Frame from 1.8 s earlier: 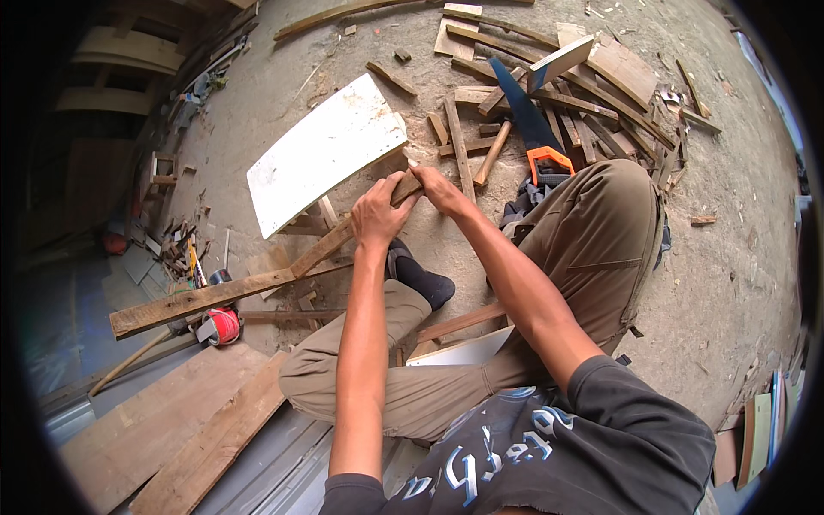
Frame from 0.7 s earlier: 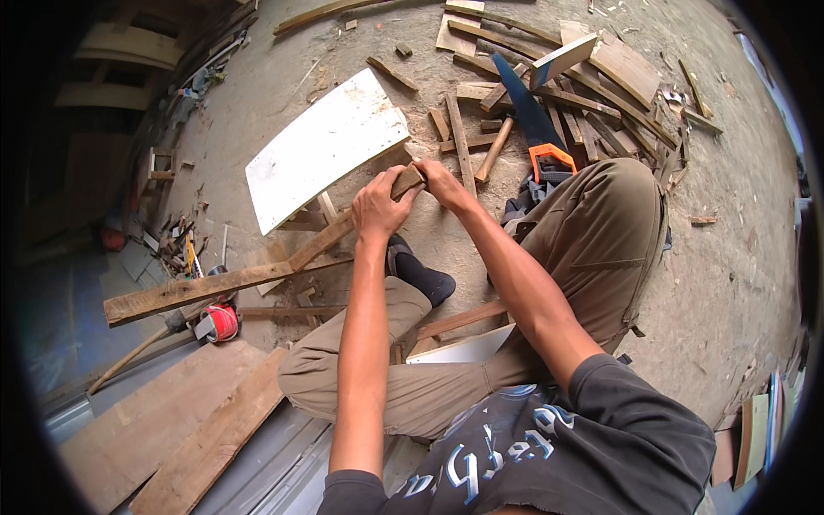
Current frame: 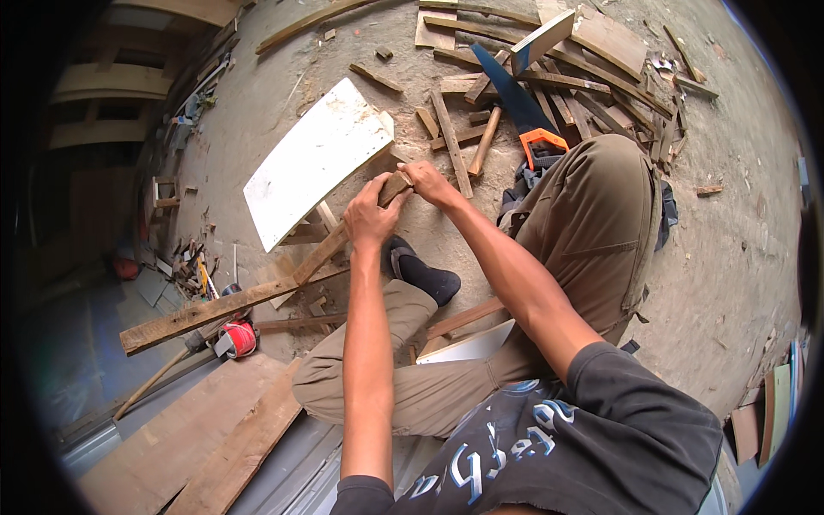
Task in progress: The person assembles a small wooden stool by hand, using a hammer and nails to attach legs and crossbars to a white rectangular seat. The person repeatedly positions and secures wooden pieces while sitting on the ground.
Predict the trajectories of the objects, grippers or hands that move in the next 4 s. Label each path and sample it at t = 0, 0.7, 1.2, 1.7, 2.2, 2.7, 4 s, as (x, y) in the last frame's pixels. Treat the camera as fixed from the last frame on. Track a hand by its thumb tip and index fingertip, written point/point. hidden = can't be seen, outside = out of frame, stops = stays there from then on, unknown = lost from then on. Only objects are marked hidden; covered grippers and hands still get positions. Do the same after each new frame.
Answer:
right hand: (400, 165)/(402, 181) (397, 167)/(399, 187) (406, 154)/(398, 177) (399, 173)/(393, 174) (434, 142)/(422, 150) (529, 162)/(535, 166) (594, 201)/(596, 198)

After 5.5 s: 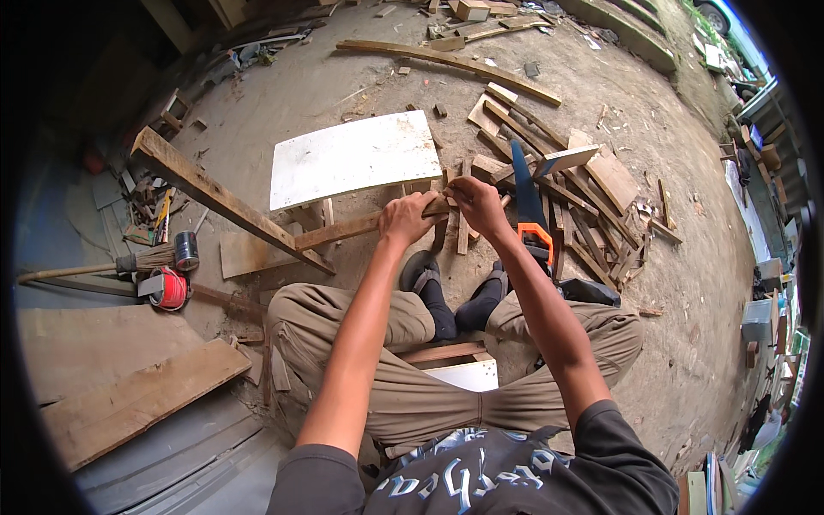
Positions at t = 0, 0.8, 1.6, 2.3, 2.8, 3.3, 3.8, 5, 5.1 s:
wooden leg frame with crossbar: (337, 232) (338, 230) (342, 226) (342, 227) (343, 228) (341, 228) (344, 227) (352, 222) (346, 225)
claw hammer with wooden handle: (500, 206) (500, 206) (500, 206) (500, 206) (500, 206) (500, 206) (500, 206) (499, 221) (495, 223)
right hand: (451, 192)/(453, 185) (447, 200)/(447, 192) (448, 194)/(446, 191) (447, 195)/(445, 190) (447, 196)/(446, 193) (446, 199)/(444, 192) (448, 202)/(445, 191) (492, 232)/(497, 245) (489, 236)/(492, 251)

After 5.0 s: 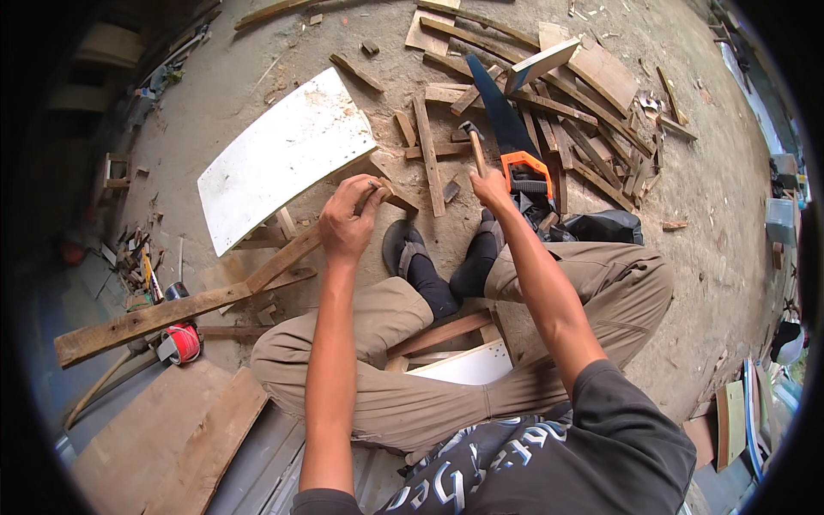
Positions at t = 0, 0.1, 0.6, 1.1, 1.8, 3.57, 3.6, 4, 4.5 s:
wooden leg frame with crossbar: (286, 257) (283, 261) (284, 259) (285, 255) (286, 252) (287, 251) (287, 252) (293, 242) (292, 236)
claw hammer with wooden handle: (478, 154) (470, 163) (409, 229) (398, 212) (407, 221) (420, 211) (416, 221) (409, 232) (416, 203)
small metal nail: (382, 188) (377, 187) (382, 178) (384, 171) (387, 173) hidden hidden hidden hidden
left hand: (384, 193)/(376, 185) (382, 192)/(373, 184) (387, 186)/(375, 177) (391, 183)/(378, 174) (389, 180)/(378, 174) (406, 203)/(369, 189) (406, 203)/(368, 191) (410, 196)/(373, 188) (406, 191)/(372, 183)
right hand: (471, 172)/(481, 185) (467, 183)/(475, 199) (457, 263)/(469, 257) (454, 253)/(471, 252) (456, 249)/(474, 248) (458, 247)/(473, 244) (458, 254)/(472, 249) (459, 253)/(474, 248) (466, 243)/(478, 236)

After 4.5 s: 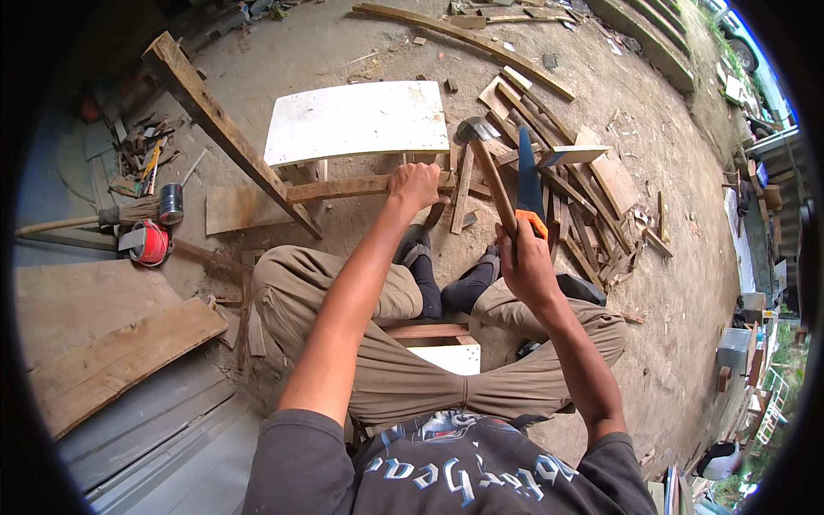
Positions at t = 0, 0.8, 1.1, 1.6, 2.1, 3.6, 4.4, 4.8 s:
claw hammer with wooden handle: (494, 183) (495, 188) (490, 175) (487, 193) (511, 196) (483, 219) (466, 221) (503, 177)
left hand: (448, 198)/(425, 180) (448, 201)/(426, 184) (448, 200)/(424, 186) (440, 186)/(426, 186) (437, 183)/(430, 189) (418, 188)/(420, 186) stops
right hand: (502, 235)/(510, 235) (502, 240)/(511, 241) (496, 231)/(506, 231) (490, 251)/(498, 249) (492, 243)/(502, 244) (486, 267)/(493, 266) (473, 265)/(477, 264) (493, 229)/(494, 238)

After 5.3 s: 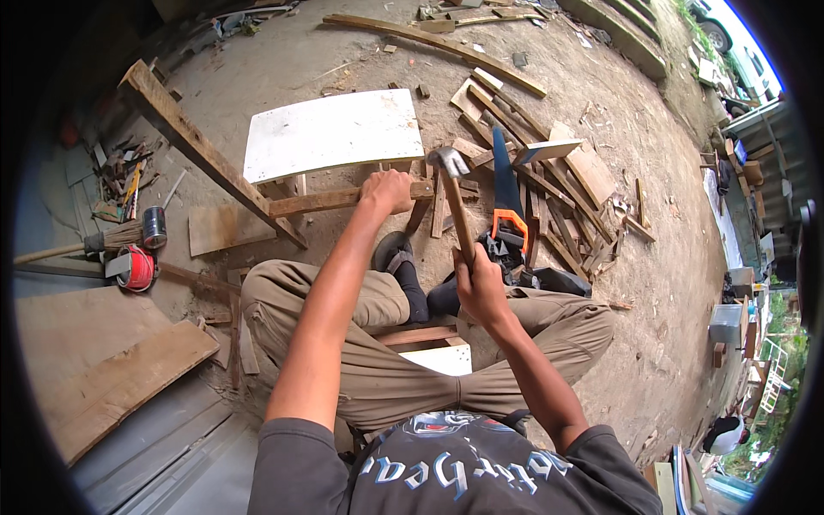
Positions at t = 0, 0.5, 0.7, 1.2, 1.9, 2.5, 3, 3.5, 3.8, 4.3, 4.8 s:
wooden leg frame with crossbar: (317, 201) (314, 203) (300, 205) (284, 208) (340, 239) (343, 248) (356, 241) (245, 186) (338, 120) (309, 116) (318, 124)
claw hammer with wooden handle: (458, 212) (458, 227) (470, 224) (499, 229) stops
left hand: (400, 198)/(400, 195) (394, 192)/(397, 187) (382, 201)/(386, 195) (347, 203)/(337, 193) (402, 249)/(395, 233) (434, 216)/(420, 204) (435, 234)/(432, 216) (429, 168)/(424, 144) (232, 90)/(166, 55) (180, 138)/(207, 171) (221, 142)/(234, 167)
right hand: (457, 261)/(463, 259) (462, 268)/(466, 268) (471, 261)/(481, 260) (428, 233)/(457, 164) (448, 252)/(478, 227) (467, 219)/(494, 191) (472, 236)/(493, 217) (458, 146)/(459, 122) (550, 107)/(531, 107) (528, 90)/(508, 108) (535, 103)/(513, 120)

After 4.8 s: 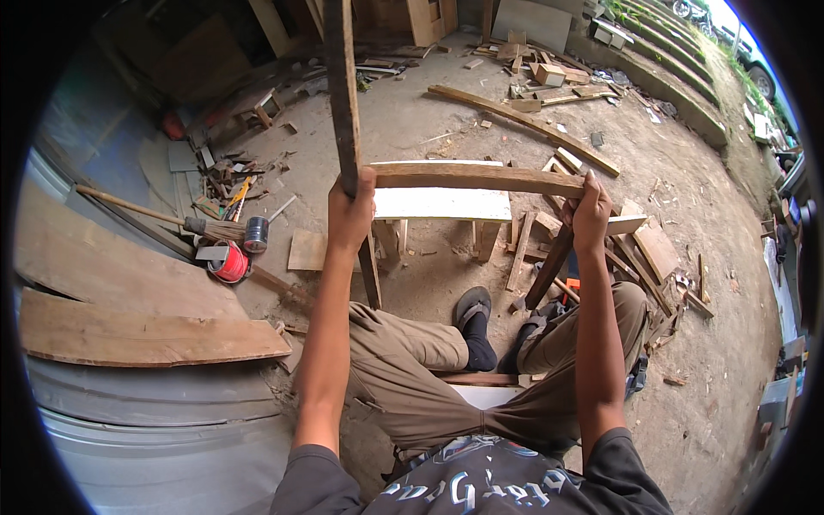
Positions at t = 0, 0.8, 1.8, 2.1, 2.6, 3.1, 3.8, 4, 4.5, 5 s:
wooden leg frame with crossbar: (438, 175) (456, 195) (470, 245) (469, 242) (467, 243) (484, 243) (506, 245) stops
claw hammer with wooden handle: (565, 290) (565, 290) (546, 272) (541, 267) (545, 271) (554, 278) (564, 286) stops
left hand: (370, 170)/(369, 193) (465, 221)/(431, 196) (456, 258)/(456, 237) (456, 257)/(458, 235) (456, 257)/(452, 235) (462, 254)/(468, 229) (481, 253)/(487, 233) (487, 254)/(495, 233) stops
right hand: (590, 174)/(575, 187) (529, 233)/(539, 237) (538, 279)/(546, 285) (527, 271)/(534, 274) (533, 278)/(541, 283) (563, 297)/(563, 297) (602, 359)/(605, 362) (587, 371)/(588, 371) (595, 368)/(597, 371) (597, 362)/(602, 365)

